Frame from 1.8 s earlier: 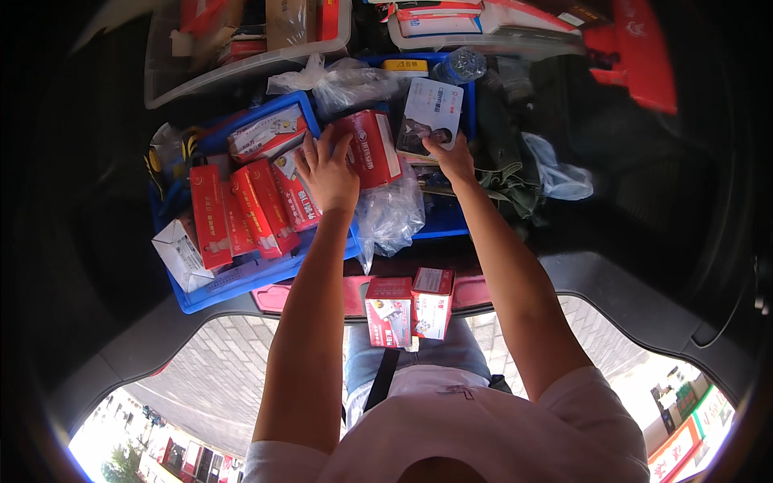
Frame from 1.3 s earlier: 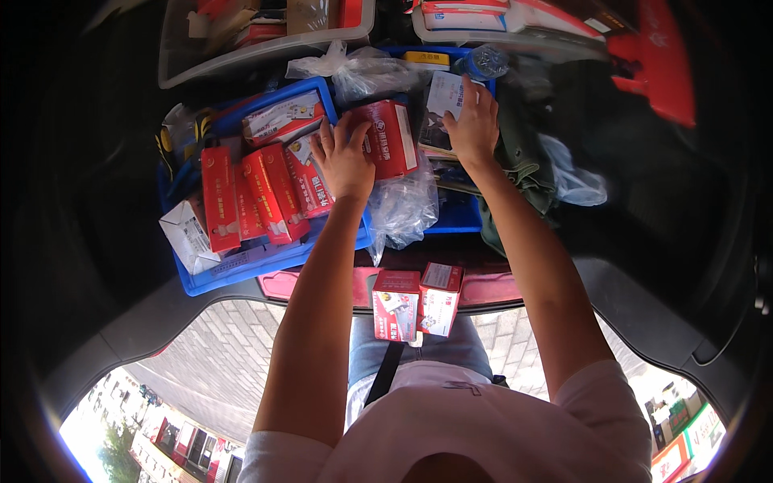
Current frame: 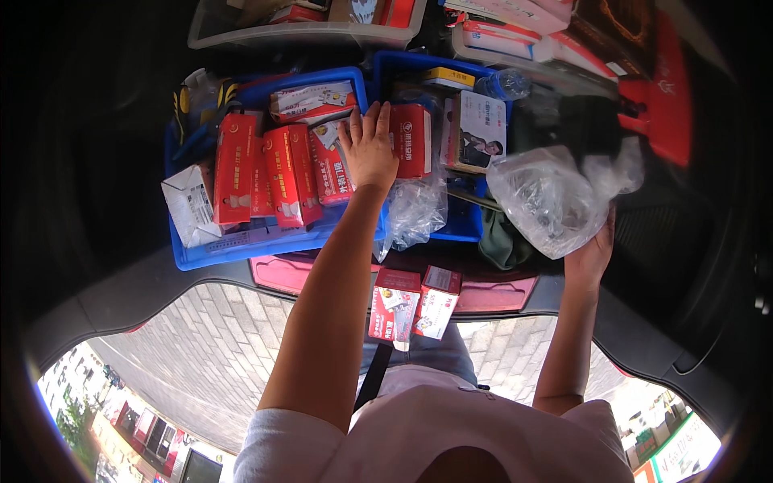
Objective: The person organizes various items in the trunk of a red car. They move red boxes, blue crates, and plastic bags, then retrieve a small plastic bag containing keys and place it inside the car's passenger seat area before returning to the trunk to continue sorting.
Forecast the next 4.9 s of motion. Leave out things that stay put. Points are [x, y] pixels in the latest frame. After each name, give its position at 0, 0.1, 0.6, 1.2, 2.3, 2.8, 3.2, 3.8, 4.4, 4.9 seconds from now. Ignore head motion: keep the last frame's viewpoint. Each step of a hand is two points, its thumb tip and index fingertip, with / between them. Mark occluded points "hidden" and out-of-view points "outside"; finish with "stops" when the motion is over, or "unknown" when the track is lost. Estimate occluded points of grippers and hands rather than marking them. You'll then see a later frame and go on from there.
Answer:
knotted clear plastic bag of parts: [551, 199] [542, 249] [517, 343] [448, 351] [497, 279] [435, 90] [407, 87] [421, 65] stops
wide red box with white label: [408, 140] [408, 140] [408, 140] [408, 140] [415, 133] [424, 138] [428, 139] [417, 145] stops
slim red carton: [234, 168] [234, 168] [234, 168] [234, 168] [234, 168] [234, 168] [234, 168] [234, 168] [243, 151] [221, 190]
left hand: [381, 144]/[385, 103] [388, 147]/[390, 107] [489, 329]/[491, 296] [406, 395]/[397, 346] [428, 179]/[425, 134] [434, 149]/[427, 105] [445, 162]/[451, 123] [315, 263]/[304, 237] [251, 201]/[215, 181] [237, 233]/[190, 189]
right hand: [603, 206]/[596, 195] [589, 253]/[583, 247] [559, 361]/[554, 358] [461, 375]/[468, 349] [516, 302]/[528, 282] [457, 75]/[462, 52] [433, 74]/[437, 51] [413, 259]/[423, 243] [279, 219]/[290, 206] [355, 279]/[376, 244]

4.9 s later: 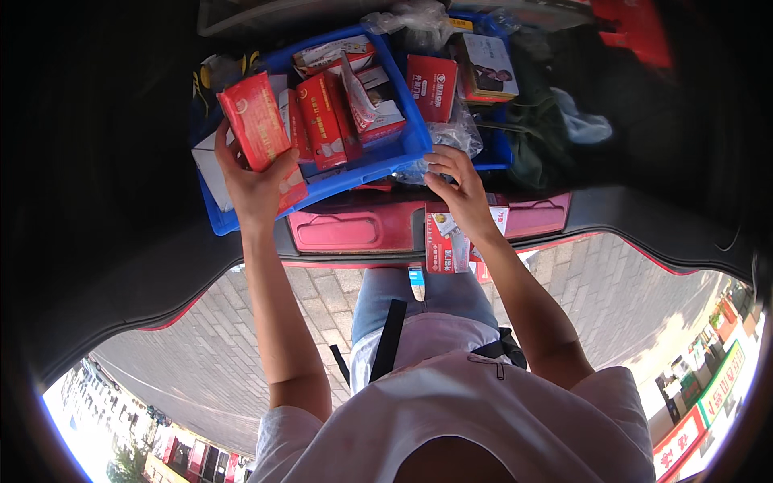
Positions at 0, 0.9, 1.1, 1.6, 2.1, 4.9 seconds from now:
slim red carton: [262, 135] [512, 147] [518, 150] [510, 164] [499, 144] [538, 152]
crumpled clear bag of metal hardware: [453, 135] [438, 138] [435, 135] [429, 142] [441, 140] [441, 140]
green canvas bag: [534, 135] [534, 135] [534, 135] [534, 135] [511, 124] [487, 341]
left hand: [294, 151]/[238, 122] [493, 152]/[500, 130] [444, 137]/[446, 129] [454, 170]/[445, 163] [505, 118]/[489, 113] [575, 478]/[561, 466]
right hand: [421, 177]/[431, 145] [515, 141]/[512, 149] [525, 145]/[519, 143] [517, 165]/[514, 161] [509, 143]/[515, 143] [485, 395]/[483, 394]

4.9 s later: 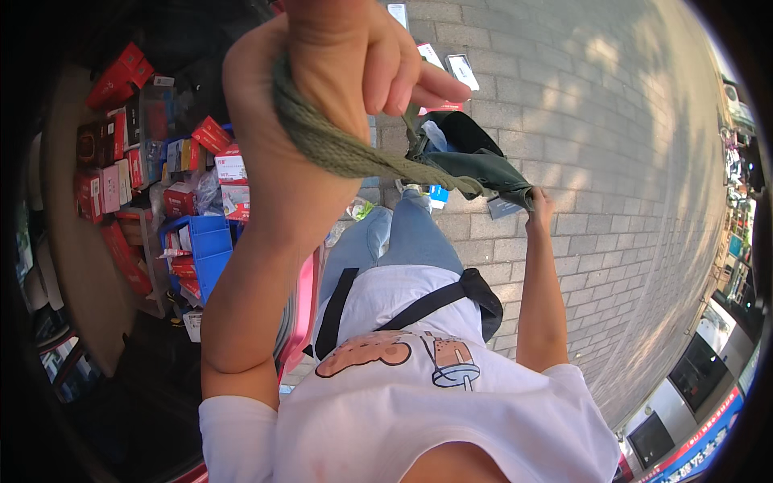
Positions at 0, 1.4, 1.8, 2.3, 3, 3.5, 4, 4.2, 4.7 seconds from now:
slim red carton: [211, 135] [211, 135] [211, 135] [215, 168] [211, 147] stops
small zip bag with metal lock parts: hidden hidden hidden [150, 171] [186, 121] [183, 123] [183, 126] [185, 133] [171, 126]
left hand: outside/[343, 102] [360, 209]/[342, 184] [236, 283]/[231, 282] [189, 273]/[186, 274] [187, 258]/[184, 268] [188, 257]/[184, 268] [185, 257]/[183, 265] [184, 254]/[180, 262] [163, 235]/[159, 244]
right hand: [532, 186]/[527, 189] [546, 162]/[545, 148] [240, 138]/[235, 132] [180, 180]/[180, 173] [186, 121]/[186, 108] [187, 119]/[189, 117] [185, 128]/[188, 125] [187, 139]/[192, 132] [174, 133]/[177, 132]

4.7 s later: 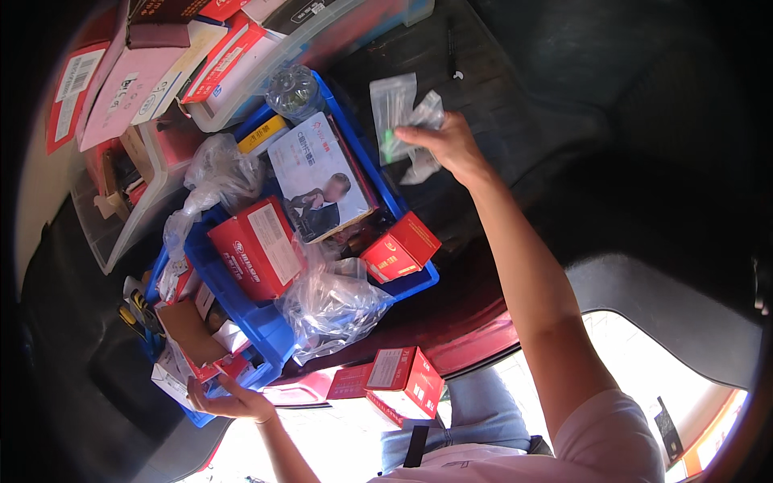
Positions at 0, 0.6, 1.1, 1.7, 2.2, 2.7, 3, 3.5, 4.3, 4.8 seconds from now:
small zip bag with metal lock parts: [424, 139] [463, 84] [463, 164] outside outside outside outside outside [474, 446] hidden
narrow zip bag with green tool: [393, 118] [319, 254] [289, 295] outside outside outside outside outside outside outside
black marker pen: [451, 48] [450, 70] [449, 108] outside hidden hidden hidden outside outside [584, 479]
left hand: [222, 375]/[198, 372] [261, 250]/[294, 211] [237, 282]/[278, 236] outside outside outside outside outside outside outside
right hand: [395, 135]/[396, 131] [446, 60]/[466, 64] [437, 137]/[441, 135] outside outside outside outside outside [455, 463]/[457, 459] outside

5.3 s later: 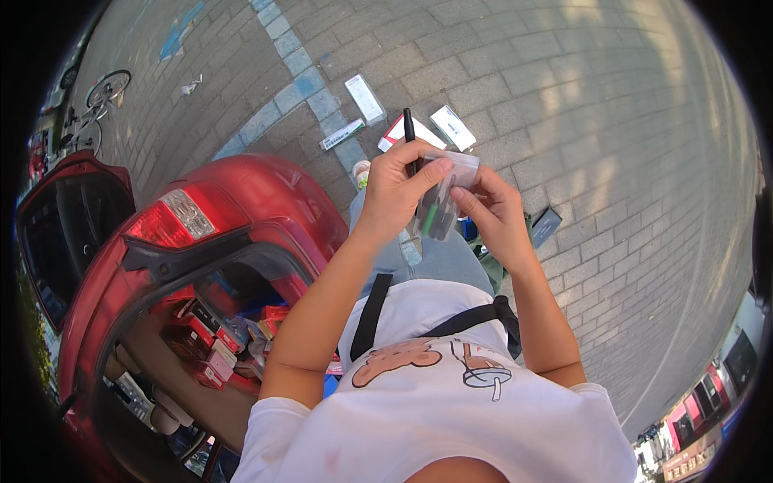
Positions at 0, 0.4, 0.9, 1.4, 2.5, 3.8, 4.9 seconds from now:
narrow zip bag with green tool: [442, 193] [253, 0] hidden [93, 53] [58, 150] [91, 281] [122, 318]
black marker pen: [409, 135] outside hidden [88, 66] [56, 160] hidden hidden
black tool case with grey rim and red latches: hidden hidden hidden hidden [149, 304] [149, 304] [133, 307]
left hand: [441, 164]/[446, 166] outside unknown
right hand: [453, 194]/[455, 192] [265, 1]/[274, 4] unknown

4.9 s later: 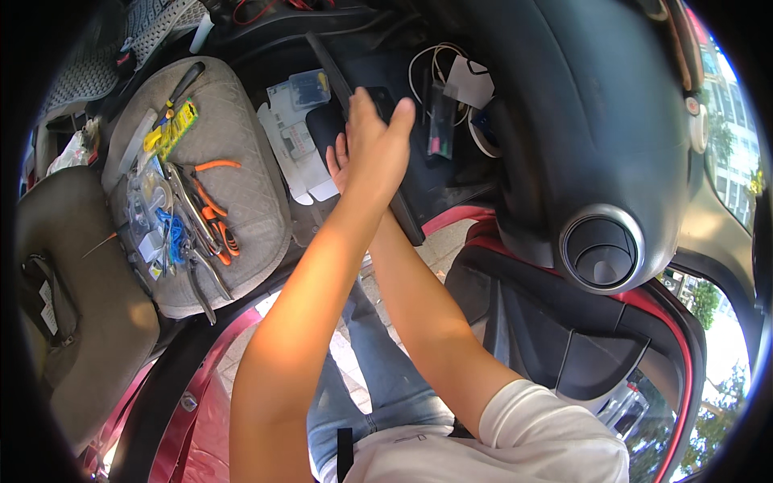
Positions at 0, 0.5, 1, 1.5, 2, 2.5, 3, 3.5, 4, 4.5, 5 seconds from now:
black tool case with grey rim and red latches: [393, 139] [363, 125] [363, 125] hidden hidden hidden hidden hidden hidden hidden hidden
left hand: [407, 104]/[364, 96] [267, 429]/[251, 414] outside outside outside outside outside outside [112, 455]/[116, 454] unknown
right hand: [379, 140]/[359, 126] [440, 133]/[436, 124] [332, 476]/[325, 470] outside outside outside outside outside [86, 442]/[87, 441] unknown

